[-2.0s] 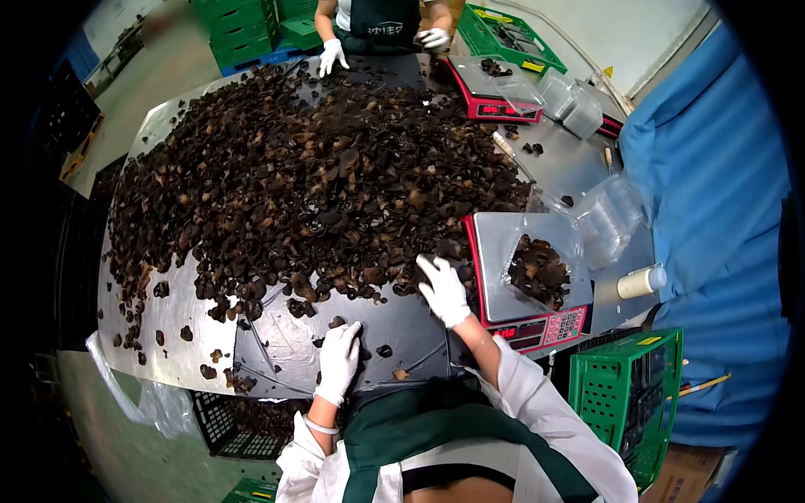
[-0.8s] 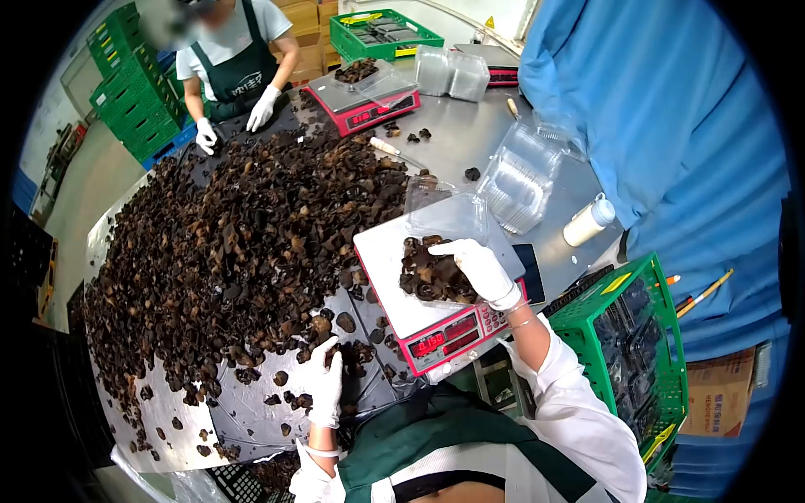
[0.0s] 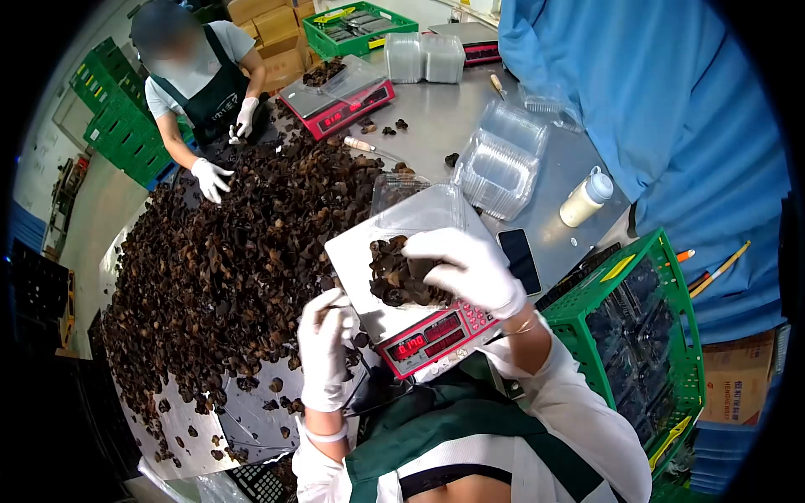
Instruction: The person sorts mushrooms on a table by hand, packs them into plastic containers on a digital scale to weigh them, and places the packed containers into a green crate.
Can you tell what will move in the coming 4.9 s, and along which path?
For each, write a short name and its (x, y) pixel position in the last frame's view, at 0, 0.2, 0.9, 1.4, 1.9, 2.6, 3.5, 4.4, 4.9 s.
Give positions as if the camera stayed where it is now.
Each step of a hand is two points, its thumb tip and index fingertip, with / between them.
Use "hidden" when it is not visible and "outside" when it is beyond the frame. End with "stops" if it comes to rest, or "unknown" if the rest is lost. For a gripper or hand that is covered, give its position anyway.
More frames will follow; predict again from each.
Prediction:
clear plastic clamshell container: (415, 245) (415, 245) (411, 250) (414, 276) (439, 339) (609, 328) (635, 322) hidden hidden
left hand: (337, 310)/(335, 291) (319, 319)/(298, 298) (359, 296)/(361, 284) (369, 312)/(369, 307) (371, 309)/(374, 298) (548, 333)/(564, 285) (623, 348)/(643, 303) (445, 367)/(450, 352) (328, 428)/(326, 420)
right hand: (431, 277)/(412, 250) (471, 259)/(475, 239) (457, 224)/(465, 198) (464, 294)/(461, 303) (482, 318)/(490, 283) (636, 352)/(638, 331) (646, 337)/(661, 303) (565, 189)/(564, 187) (502, 177)/(516, 172)

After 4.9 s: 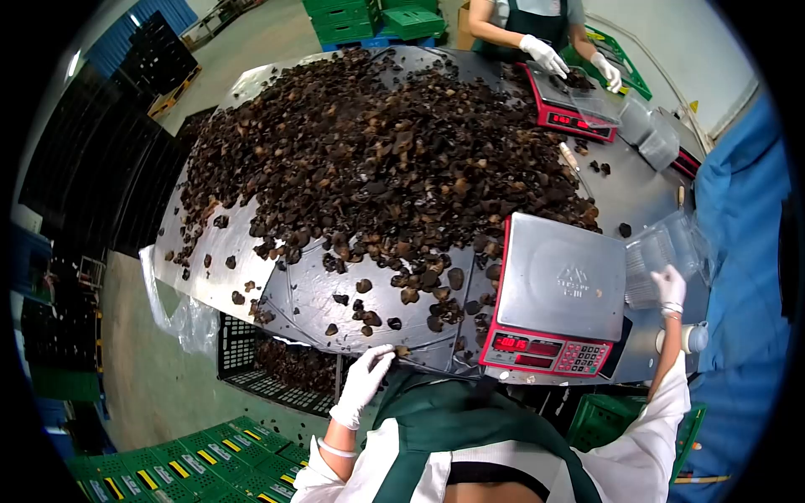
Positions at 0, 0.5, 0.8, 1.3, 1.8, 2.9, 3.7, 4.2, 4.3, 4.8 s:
clear plastic clamshell container: (662, 258) (566, 272) stops
handful of dark mushrooms: hidden hidden hidden hidden hidden (399, 303) (399, 301) (567, 279) (564, 287) (550, 285)
left hand: (390, 359)/(391, 350) (340, 331)/(337, 324) (297, 338)/(292, 329) (416, 344)/(423, 324) (377, 307)/(386, 290) (378, 316)/(377, 281) (373, 283)/(379, 279) (553, 291)/(550, 237) (534, 296)/(544, 255) (427, 270)/(426, 266)
right hand: (653, 275)/(664, 279) (545, 341)/(558, 321) (451, 315)/(450, 302) (466, 302)/(460, 287) (441, 288)/(446, 274) (386, 326)/(391, 274) (406, 298)/(407, 284) (573, 280)/(584, 262) (570, 289)/(583, 266) (542, 286)/(555, 258)

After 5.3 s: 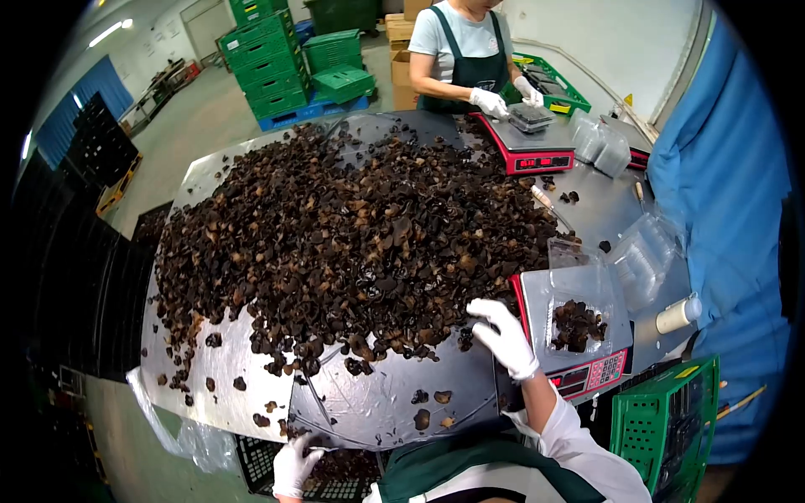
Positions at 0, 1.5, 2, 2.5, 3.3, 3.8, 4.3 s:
handful of dark mushrooms: hidden (430, 397) (430, 397) (397, 416) (427, 380) (578, 312) (598, 324)
left hand: (325, 454)/(310, 438) (421, 428)/(419, 400) (401, 426)/(394, 408) (388, 425)/(380, 415) (421, 376)/(416, 362) (550, 310)/(550, 296) (535, 309)/(542, 299)
right hand: (472, 331)/(472, 308) (473, 410)/(465, 394) (449, 424)/(440, 398) (407, 410)/(388, 388) (435, 369)/(428, 368) (599, 312)/(592, 314) (634, 309)/(625, 305)

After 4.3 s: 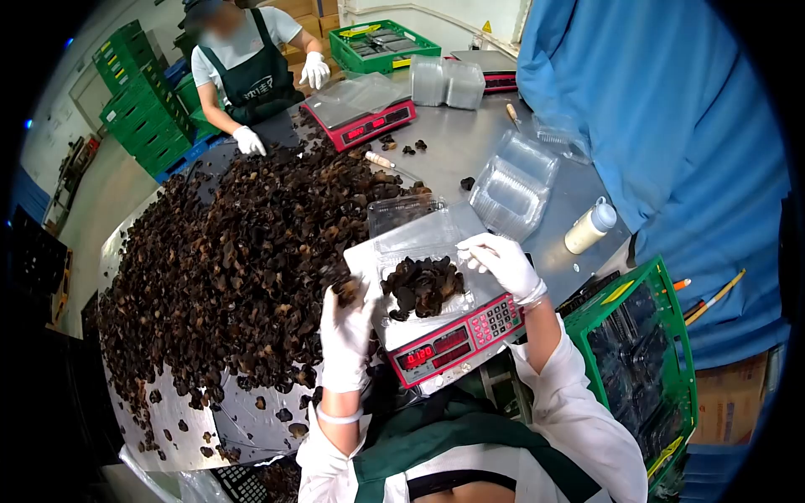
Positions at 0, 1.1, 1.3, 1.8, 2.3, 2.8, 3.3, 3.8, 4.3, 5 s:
handful of dark mushrooms: hidden hidden hidden (291, 406) (268, 393) (261, 411) (286, 407) (277, 410) (382, 324) (423, 285)
left hand: (326, 293)/(342, 278) (298, 433)/(282, 425) (299, 436)/(290, 428) (293, 425)/(285, 414) (257, 394)/(252, 392) (259, 414)/(250, 411) (285, 421)/(273, 405) (253, 409)/(264, 399) (297, 337)/(299, 325) (367, 301)/(365, 290)
right hand: (472, 251)/(460, 250) (313, 412)/(308, 398) (322, 414)/(310, 404) (302, 404)/(294, 398) (284, 392)/(271, 385) (280, 397)/(260, 376) (307, 401)/(300, 393) (310, 406)/(296, 394) (370, 339)/(368, 319) (472, 290)/(480, 242)

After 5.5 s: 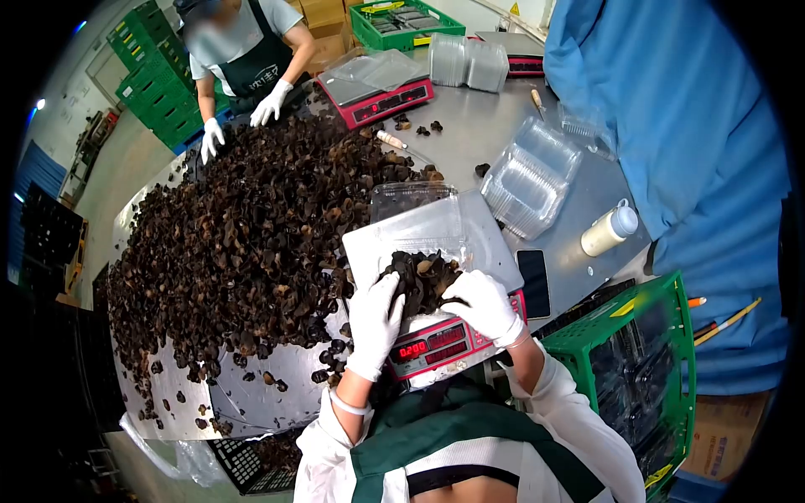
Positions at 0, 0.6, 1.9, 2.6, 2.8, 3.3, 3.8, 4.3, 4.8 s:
left hand: (400, 297)/(395, 276) (358, 323)/(364, 307) (334, 343)/(325, 322) (356, 341)/(354, 321) (358, 338)/(370, 312) (336, 343)/(348, 332) (337, 334)/(326, 307) (375, 331)/(365, 298) (373, 318)/(364, 290)
right hand: (444, 311)/(448, 297) (408, 303)/(399, 275) (453, 278)/(467, 241) (456, 242)/(456, 238) (377, 328)/(367, 306) (483, 286)/(478, 274) (460, 290)/(458, 267) (419, 300)/(412, 278) (464, 213)/(466, 196)

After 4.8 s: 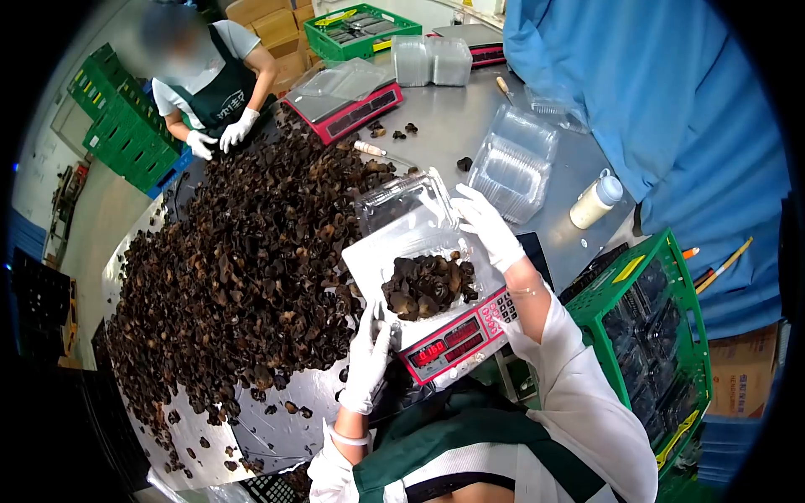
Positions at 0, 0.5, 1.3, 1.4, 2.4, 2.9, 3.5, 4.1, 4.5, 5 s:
clear plastic clamshell container: (421, 262) (420, 266) (420, 266) (420, 266) (420, 266) (420, 266) (420, 266) (420, 266) (420, 266) (425, 278)
left hand: (389, 328)/(373, 302) (335, 342)/(342, 329) (312, 400)/(306, 391) (319, 401)/(317, 395) (374, 370)/(378, 363) (368, 381)/(376, 368) (356, 388)/(364, 376) (330, 396)/(334, 385) (344, 384)/(352, 374) (378, 323)/(384, 309)
right hand: (459, 209)/(457, 193) (537, 268)/(528, 260) (533, 285)/(544, 256) (589, 328)/(620, 264) (384, 385)/(362, 352) (434, 291)/(430, 261) (466, 290)/(468, 264) (515, 272)/(517, 257) (498, 275)/(499, 255) (474, 228)/(463, 219)

